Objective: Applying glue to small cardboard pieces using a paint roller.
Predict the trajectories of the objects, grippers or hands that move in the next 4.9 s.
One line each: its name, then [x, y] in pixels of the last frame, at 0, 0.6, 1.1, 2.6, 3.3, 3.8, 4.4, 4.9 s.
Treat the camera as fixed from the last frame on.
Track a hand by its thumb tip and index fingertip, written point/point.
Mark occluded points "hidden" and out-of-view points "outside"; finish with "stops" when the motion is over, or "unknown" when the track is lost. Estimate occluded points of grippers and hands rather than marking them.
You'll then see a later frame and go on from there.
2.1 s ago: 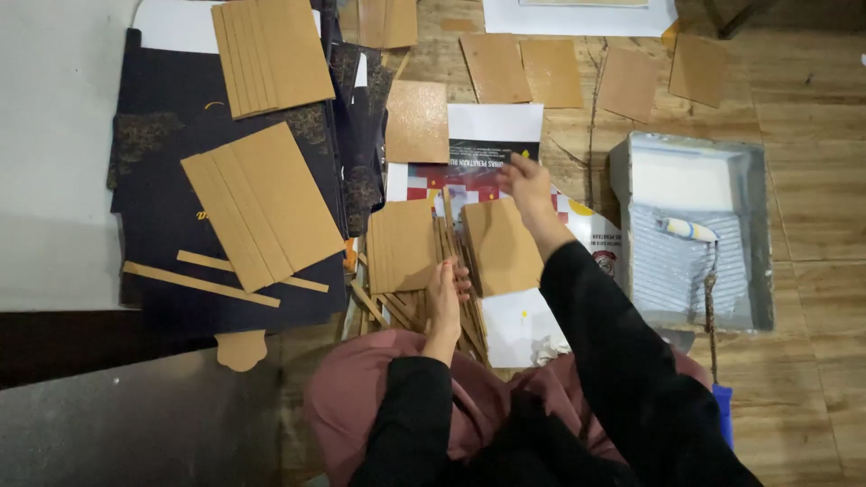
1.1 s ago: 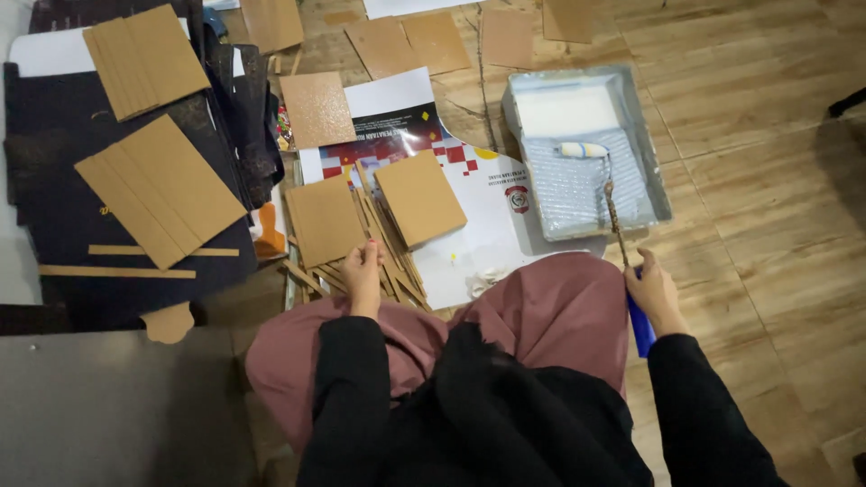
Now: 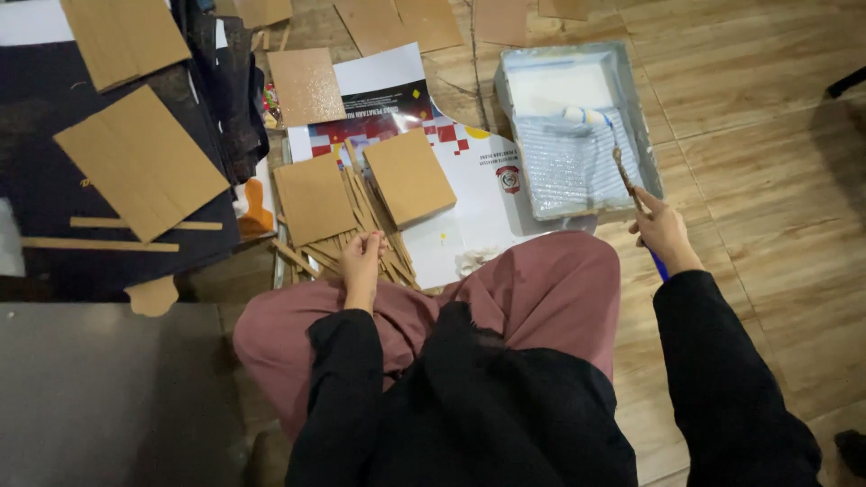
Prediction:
paint roller with blue handle: [625, 176] [613, 161] [643, 221] [457, 200] [455, 182] [479, 233] [470, 235] [444, 203]
left hand: [376, 236]/[381, 236] [375, 227]/[381, 227] [374, 223]/[381, 224] [393, 228]/[382, 217] [391, 226]/[384, 216] stops
right hand: [639, 215]/[634, 190] [630, 196]/[621, 176] [682, 261]/[657, 230] [488, 256]/[464, 213] [482, 229]/[463, 195] [511, 288]/[489, 250] [509, 295]/[483, 254] [479, 260]/[455, 220]

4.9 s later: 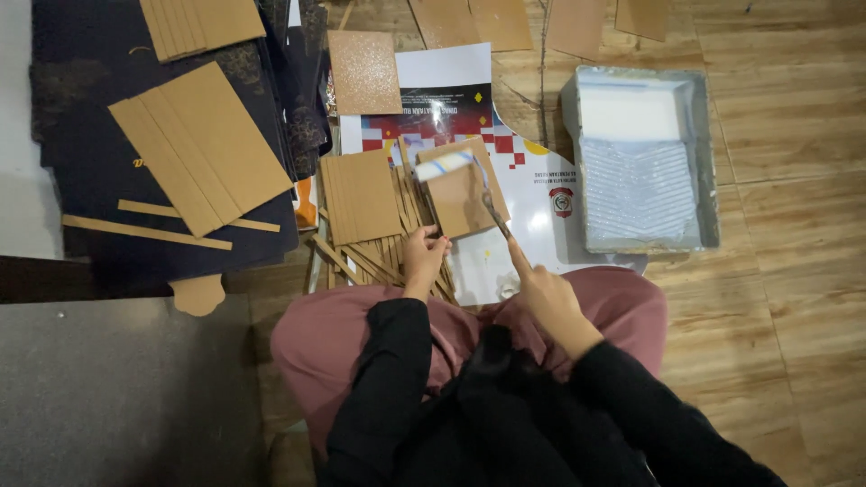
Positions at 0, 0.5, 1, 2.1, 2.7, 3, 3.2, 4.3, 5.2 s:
paint roller with blue handle: [498, 219] [489, 205] [519, 268] [532, 295] [539, 267] [549, 304] [558, 290] [549, 265] [486, 200]
left hand: [443, 237]/[435, 228] [445, 237]/[440, 234] [388, 225]/[393, 223] [378, 232]/[390, 223] [394, 227]/[402, 219] [399, 225]/[406, 218] [418, 225]/[420, 218] [443, 235]/[437, 213] [378, 219]/[383, 209]
right hand: [530, 286]/[512, 242] [518, 267]/[501, 227] [559, 339]/[537, 295] [572, 368]/[555, 319] [575, 335]/[558, 287] [588, 372]/[571, 325] [602, 372]/[580, 315] [580, 338]/[562, 293] [520, 265]/[501, 228]

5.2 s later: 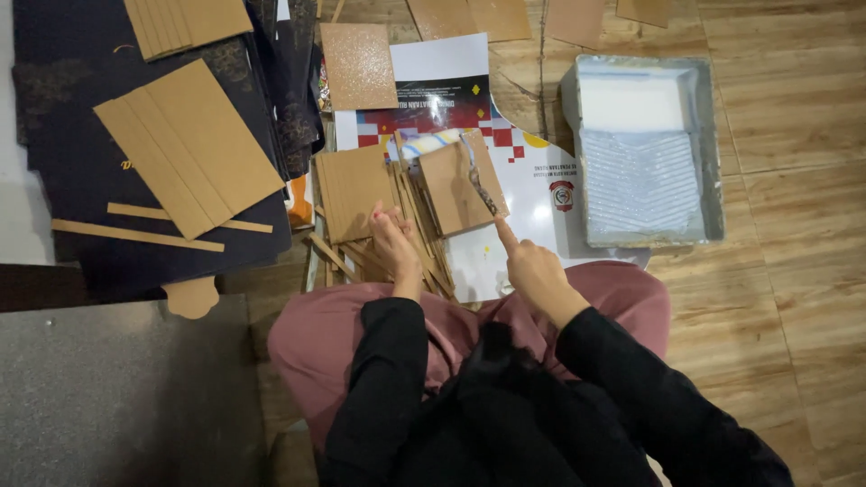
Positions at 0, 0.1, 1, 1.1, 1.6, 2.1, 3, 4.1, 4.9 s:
paint roller with blue handle: [484, 195] [485, 196] [671, 228] stops
left hand: [375, 216]/[380, 205] [374, 216]/[380, 204] [376, 222]/[380, 209] [377, 222]/[382, 210] [413, 223]/[416, 224] [408, 224]/[409, 219] [448, 231]/[434, 220] [437, 231]/[432, 223] [440, 235]/[435, 229]
right hand: [519, 260]/[500, 223] [521, 262]/[502, 224] [688, 274]/[694, 237] [679, 271]/[695, 242] [543, 140]/[578, 51] [465, 99]/[484, 5] [497, 225]/[509, 202] [503, 219]/[505, 212] [506, 224]/[505, 218]

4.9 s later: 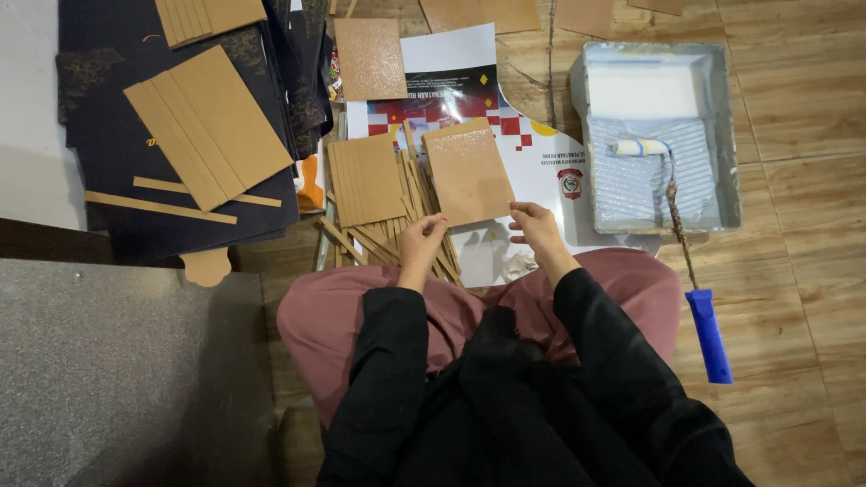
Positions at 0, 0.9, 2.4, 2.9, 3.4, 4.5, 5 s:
small brown cardboard piece: [470, 176] [472, 178] [456, 60] [459, 70] stops
left hand: [447, 222]/[443, 216] [449, 225]/[444, 220] [419, 191]/[429, 189] [445, 203]/[443, 200] [439, 219]/[444, 217] [543, 238]/[531, 220] [552, 254]/[537, 226]
right hand: [513, 212]/[513, 207] [517, 217]/[516, 211] [503, 106]/[502, 102] [616, 155]/[613, 138] [693, 276]/[711, 264] [609, 203]/[529, 167] [641, 214]/[553, 170]

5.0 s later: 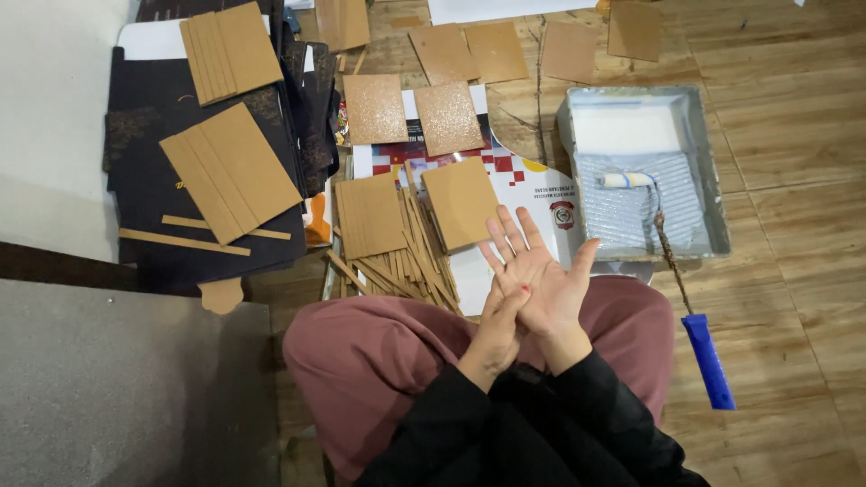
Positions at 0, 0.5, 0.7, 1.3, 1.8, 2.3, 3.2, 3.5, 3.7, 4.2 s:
paint roller with blue handle: [666, 243] [666, 243] [666, 243] [666, 243] [666, 243] [664, 251] [663, 210] [661, 211] [672, 233] [684, 255]
left hand: [528, 282]/[516, 257] [499, 278]/[504, 259] [520, 283]/[517, 261] [474, 258]/[473, 248] [439, 255]/[429, 238] [444, 257]/[440, 243] stops
right hand: [601, 243]/[522, 206] [571, 266]/[523, 209] [597, 248]/[526, 212] [653, 234]/[677, 214] [683, 313]/[698, 286] [682, 300]/[687, 281] [679, 256]/[677, 229] [682, 255]/[675, 234] [693, 280]/[687, 259] [714, 312]/[706, 282]

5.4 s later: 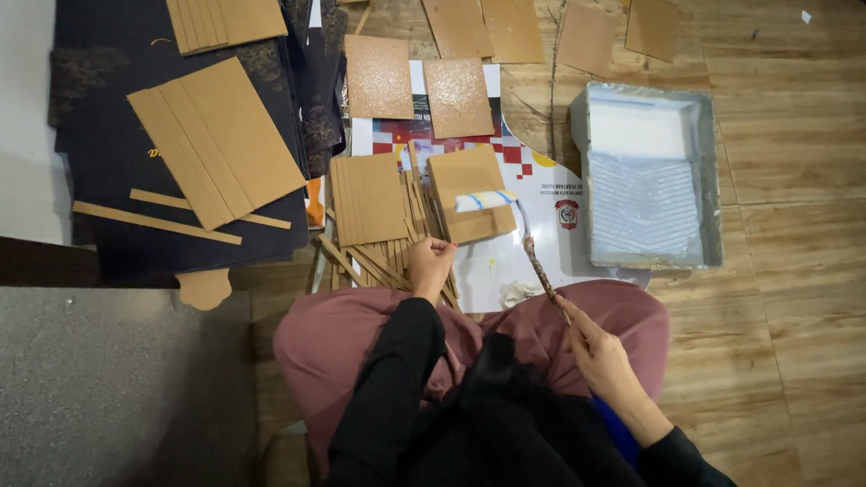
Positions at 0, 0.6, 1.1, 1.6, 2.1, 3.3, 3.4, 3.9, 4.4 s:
paint roller with blue handle: [539, 268] [668, 237] [697, 286] [685, 259] [677, 249] stops
fanned stack of small cardboard pieces: [369, 199] [369, 199] [369, 199] [369, 199] [365, 192] [404, 173] [438, 175] [471, 186] [471, 189]
left hand: [452, 246]/[449, 254] [452, 246]/[453, 254] [447, 252]/[452, 255] [356, 205]/[355, 201] [331, 186]/[333, 196] [372, 183]/[363, 185] [419, 186]/[402, 183] [469, 204]/[443, 196] [473, 212]/[444, 201]
right hand: [574, 332]/[561, 296] [689, 307]/[690, 269] [704, 340]/[712, 306] [690, 306]/[700, 279] [458, 237]/[452, 221] [449, 196]/[449, 180] [481, 197]/[483, 181] [507, 209]/[506, 195] [514, 208]/[509, 195]

